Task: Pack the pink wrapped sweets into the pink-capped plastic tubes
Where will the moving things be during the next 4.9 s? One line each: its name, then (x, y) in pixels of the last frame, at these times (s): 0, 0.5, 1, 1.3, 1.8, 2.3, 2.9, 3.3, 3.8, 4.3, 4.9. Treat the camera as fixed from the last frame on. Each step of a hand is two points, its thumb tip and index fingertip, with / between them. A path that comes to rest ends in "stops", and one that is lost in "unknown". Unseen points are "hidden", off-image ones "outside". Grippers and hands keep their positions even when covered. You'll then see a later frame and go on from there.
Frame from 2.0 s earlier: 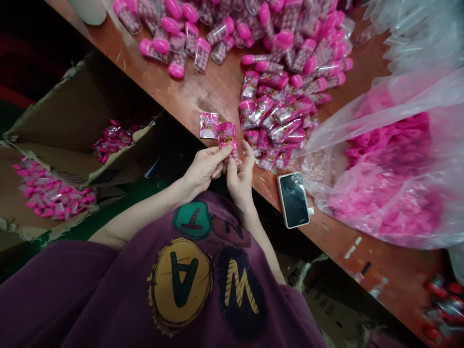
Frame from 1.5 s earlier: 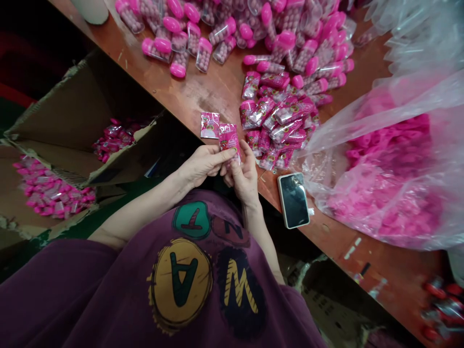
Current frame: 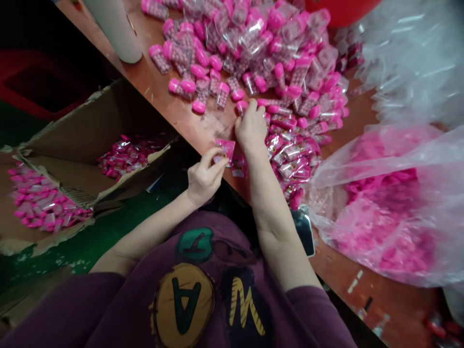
pink-capped tube of sweets: (241, 109) (272, 174) (270, 204) (270, 204) (267, 201) (252, 206) (249, 205) (246, 201) (243, 198) (246, 201) hidden
pink printed wrapper sleeve: (224, 151) (231, 159) (241, 188) (242, 185) (239, 186) (238, 183) (240, 177) (238, 173) (231, 172) (238, 183) hidden
left hand: (223, 164)/(228, 160) (227, 176)/(232, 168) (244, 193)/(238, 193) (246, 192)/(235, 197) (240, 179)/(231, 188) (239, 171)/(229, 185) (250, 190)/(241, 194) (249, 186)/(238, 193) (246, 181)/(235, 191) (248, 196)/(236, 203) (235, 181)/(230, 195)
right hand: (240, 109)/(247, 107) (254, 155)/(254, 156) (248, 190)/(254, 179) (246, 189)/(252, 175) (255, 185)/(259, 180) (244, 192)/(245, 187) (242, 195)/(243, 180) (240, 198)/(246, 178) (236, 198)/(245, 178) (245, 196)/(243, 175) (271, 172)/(287, 155)

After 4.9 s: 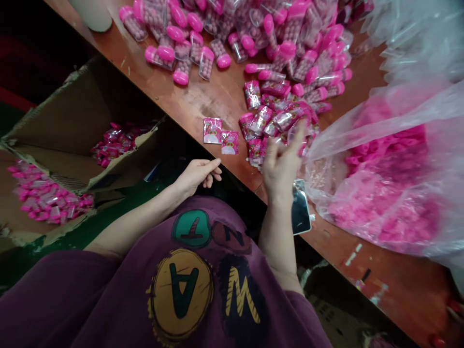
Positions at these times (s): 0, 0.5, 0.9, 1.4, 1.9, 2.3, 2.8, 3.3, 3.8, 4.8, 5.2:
pink-capped tube of sweets: (220, 53) (220, 53) (222, 50) (235, 122) (251, 168) (257, 173) (252, 167) (249, 171) (238, 168) (229, 168) (227, 167)
pink printed wrapper sleeve: (230, 142) (223, 155) (222, 156) (202, 118) (225, 150) (227, 159) (228, 165) (223, 158) (226, 157) (216, 151) (214, 150)
left hand: (225, 156)/(221, 171) (228, 162)/(222, 170) (231, 164)/(224, 173) (211, 138)/(210, 143) (230, 159)/(226, 164) (233, 167)/(227, 172) (233, 164)/(224, 173) (225, 147)/(219, 157) (228, 147)/(224, 161) (234, 156)/(224, 169) (232, 155)/(225, 166)
right hand: (262, 140)/(280, 122) (232, 158)/(224, 156) (222, 56)/(220, 42) (233, 117)/(231, 115) (242, 162)/(242, 160) (243, 166)/(243, 172) (235, 165)/(243, 163) (249, 159)/(249, 163) (240, 163)/(241, 159) (234, 170)/(234, 157) (230, 169)/(233, 154)

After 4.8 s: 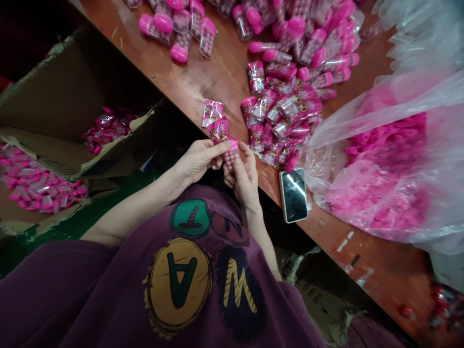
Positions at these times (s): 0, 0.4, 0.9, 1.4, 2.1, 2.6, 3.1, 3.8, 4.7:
pink-capped tube of sweets: (231, 154) (228, 153) (228, 153) (228, 153) (226, 155) (224, 156) (243, 166) (224, 159) (228, 156)
left hand: (236, 140)/(225, 155) (235, 140)/(227, 151) (232, 137)/(225, 153) (237, 137)/(227, 149) (230, 138)/(219, 150) (224, 131)/(213, 149) (219, 130)/(208, 143) (232, 145)/(219, 157) (238, 148)/(226, 162)
right hand: (236, 156)/(236, 144) (232, 155)/(234, 140) (229, 160)/(239, 141) (229, 157)/(235, 138) (222, 162)/(232, 142) (230, 151)/(214, 159) (249, 163)/(237, 167) (221, 165)/(232, 152) (231, 162)/(237, 152)

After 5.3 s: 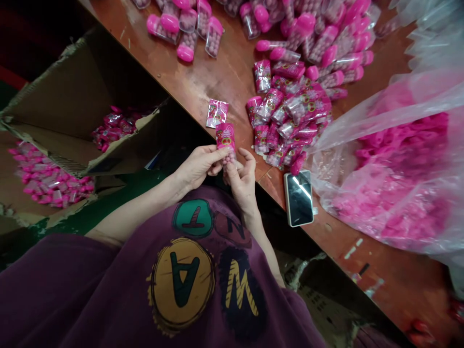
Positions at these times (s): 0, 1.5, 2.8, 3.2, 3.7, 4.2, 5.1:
pink-capped tube of sweets: (227, 150) (267, 68) hidden hidden hidden hidden hidden
pink printed wrapper sleeve: (225, 139) (267, 62) hidden hidden hidden hidden hidden
pink-capped tube of sweets: (269, 45) (269, 45) (259, 119) (260, 122) (262, 120) (265, 125) (250, 132)
pink printed wrapper sleeve: hidden hidden (238, 113) (234, 117) (235, 116) (231, 109) (226, 111)
left hand: (235, 146)/(227, 159) (232, 126)/(231, 137) (233, 133)/(235, 122) (235, 114)/(223, 129) (243, 111)/(230, 125) (228, 107)/(219, 116) (226, 106)/(215, 120)
right hand: (228, 162)/(237, 151) (261, 69)/(251, 66) (245, 116)/(255, 117) (238, 119)/(251, 109) (244, 112)/(250, 111) (257, 118)/(257, 121) (243, 132)/(246, 134)

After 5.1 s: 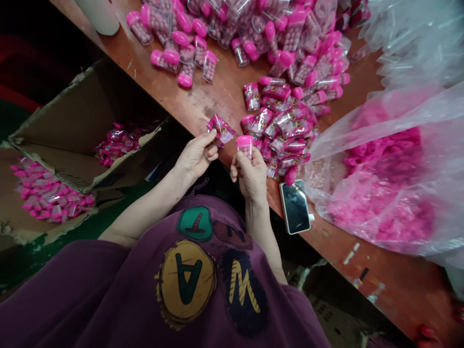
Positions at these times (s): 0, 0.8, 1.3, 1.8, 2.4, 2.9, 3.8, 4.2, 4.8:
pink-capped tube of sweets: (245, 149) (234, 153) (235, 154) (234, 154) (232, 153) (233, 154) hidden hidden hidden
pink printed wrapper sleeve: (223, 130) (226, 128) (230, 132) (232, 134) (224, 135) (227, 141) hidden hidden hidden
left hand: (222, 127)/(213, 139) (233, 139)/(227, 137) (241, 143)/(231, 156) (237, 137)/(230, 155) (236, 144)/(223, 155) (238, 147)/(233, 158) (206, 134)/(204, 150) (211, 131)/(206, 149) (214, 135)/(208, 149)
right hand: (238, 150)/(241, 150) (234, 150)/(234, 148) (234, 153)/(239, 141) (232, 156)/(236, 144) (237, 159)/(238, 150) (232, 160)/(240, 149) (209, 151)/(211, 136) (219, 149)/(216, 149) (225, 153)/(219, 148)

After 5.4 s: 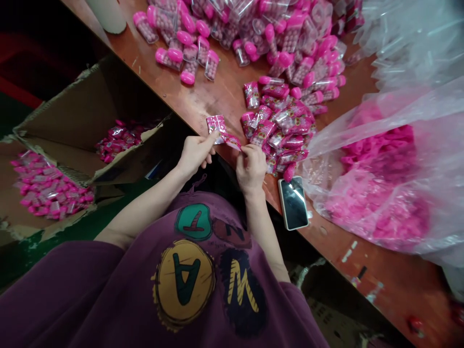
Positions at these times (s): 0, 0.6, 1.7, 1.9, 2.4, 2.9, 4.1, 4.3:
pink-capped tube of sweets: (272, 81) (272, 81) (272, 81) (274, 80) (277, 66) (242, 141) (238, 157) (238, 158)
pink printed wrapper sleeve: (232, 142) (233, 136) (237, 112) (226, 103) (217, 99) (226, 123) (232, 136) (234, 136)
left hand: (222, 131)/(216, 150) (228, 136)/(220, 146) (240, 116)/(231, 130) (230, 105)/(221, 119) (218, 93)/(211, 108) (225, 111)/(222, 125) (249, 141)/(234, 156) (249, 145)/(237, 157)
right hand: (241, 152)/(237, 150) (237, 135)/(234, 143) (247, 110)/(242, 123) (274, 81)/(268, 80) (268, 65)/(267, 73) (251, 133)/(241, 130) (242, 155)/(247, 140) (240, 158)/(248, 142)

